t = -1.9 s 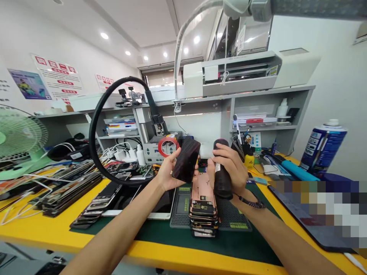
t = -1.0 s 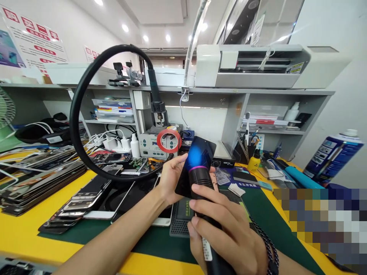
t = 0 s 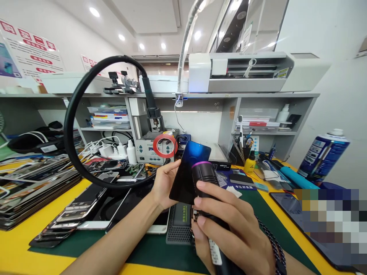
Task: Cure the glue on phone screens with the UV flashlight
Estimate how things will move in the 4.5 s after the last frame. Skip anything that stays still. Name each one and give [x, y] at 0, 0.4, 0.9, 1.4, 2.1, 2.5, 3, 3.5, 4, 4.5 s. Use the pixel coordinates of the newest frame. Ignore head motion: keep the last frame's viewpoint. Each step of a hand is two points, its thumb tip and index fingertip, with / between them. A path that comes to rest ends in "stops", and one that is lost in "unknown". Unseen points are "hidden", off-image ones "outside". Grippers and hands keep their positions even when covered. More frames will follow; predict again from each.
black UV flashlight: [213, 218] [208, 219] [202, 228] [193, 241] [186, 247] [189, 238] [205, 228] [216, 218] [226, 216] [221, 216]
black phone screen with copper back: [190, 171] [186, 166] [183, 162] [178, 158] [176, 157] [174, 155] [179, 161] [191, 156] [193, 161] [188, 160]
left hand: [181, 161]/[198, 163] [178, 157]/[197, 157] [171, 156]/[194, 156] [166, 152]/[188, 151] [164, 149]/[186, 149] [163, 146]/[184, 146] [165, 152]/[187, 151] [186, 163]/[192, 155] [194, 172]/[190, 149] [191, 172]/[185, 143]
right hand: [203, 220]/[200, 226] [199, 231]/[196, 243] [191, 259]/[192, 269] [186, 269]/outside outside [184, 262]/outside [172, 262]/[187, 250] [206, 227]/[206, 234] [213, 212]/[212, 210] [211, 217]/[207, 216]

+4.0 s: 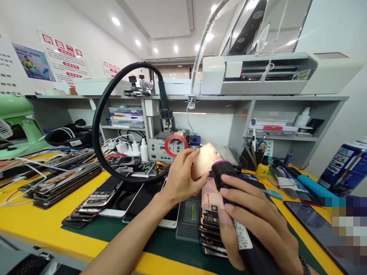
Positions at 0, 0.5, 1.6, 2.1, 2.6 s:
black UV flashlight: [238, 215] [233, 215] [229, 212] stops
right hand: [224, 212]/[225, 208] [223, 215]/[220, 214] [223, 220]/[221, 220] [224, 220]/[221, 221] [227, 224]/[224, 229]

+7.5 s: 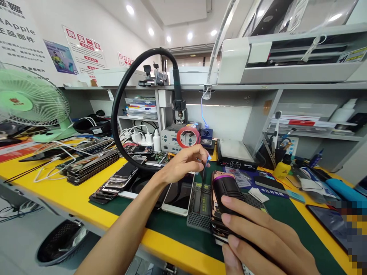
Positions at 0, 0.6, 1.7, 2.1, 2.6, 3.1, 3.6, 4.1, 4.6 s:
black UV flashlight: [235, 218] [234, 224] [231, 227] [233, 229] [224, 233] [219, 229] [239, 230] [280, 165] [265, 162]
black phone screen with copper back: [204, 170] [204, 172] [204, 172] [198, 171] [198, 166] [198, 168] [200, 171] [198, 172] [194, 167]
left hand: [203, 168]/[204, 163] [196, 165]/[207, 157] [207, 160]/[210, 154] [200, 149]/[201, 147] [198, 144]/[196, 134] [199, 146]/[199, 137] [202, 147]/[200, 140] [198, 147]/[195, 143] [190, 143]/[188, 141]
right hand: [238, 232]/[227, 241] [236, 243]/[227, 249] [230, 246]/[222, 255] [228, 247]/[222, 258] [218, 250]/[212, 266] [213, 250]/[206, 263] [228, 224]/[227, 226] [266, 151]/[265, 158] [268, 148]/[261, 149]

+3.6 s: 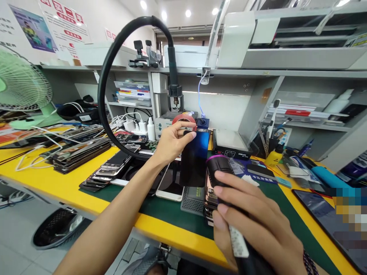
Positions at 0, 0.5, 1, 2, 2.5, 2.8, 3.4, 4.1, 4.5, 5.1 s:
black UV flashlight: [232, 212] [274, 152] [259, 150] [228, 139] [216, 135] [213, 135] [212, 139] stops
black phone screen with copper back: [195, 158] [193, 160] [189, 155] [189, 154] [191, 156] [198, 162] [195, 150] [224, 173] [222, 177] hidden
stack of copper-backed phone screens: [212, 199] [212, 199] [212, 199] [212, 199] [212, 199] [212, 199] [212, 199] [212, 199] [225, 225] [225, 228]
left hand: [197, 133]/[196, 127] [194, 134]/[191, 131] [185, 130]/[184, 129] [182, 132]/[182, 130] [184, 134]/[184, 132] [192, 141]/[193, 138] [189, 132]/[190, 130] [211, 173]/[202, 174] [216, 188]/[207, 181] [225, 192]/[218, 189]
right hand: [222, 207]/[220, 209] [262, 138]/[260, 145] [264, 136]/[256, 138] unknown

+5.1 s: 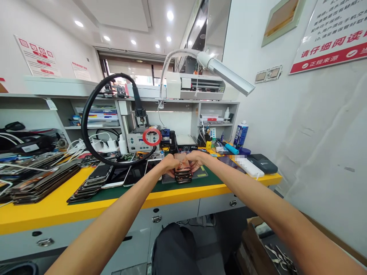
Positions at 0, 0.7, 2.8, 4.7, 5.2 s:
stack of copper-backed phone screens: [182, 171] [182, 171] [182, 163] stops
left hand: [184, 164]/[181, 166] [182, 164]/[180, 166] [184, 148]/[182, 147] [183, 148]/[183, 148] unknown
right hand: [181, 161]/[184, 164] [180, 161]/[183, 165] [176, 162]/[181, 161] [174, 170]/[187, 161] [177, 171]/[183, 163]

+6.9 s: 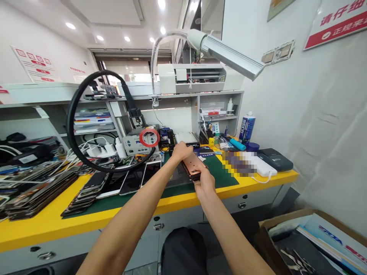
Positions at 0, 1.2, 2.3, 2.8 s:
stack of copper-backed phone screens: [194, 166] [19, 230] [35, 215] [46, 210]
right hand: [200, 161]/[197, 163] [6, 228]/[11, 235] unknown

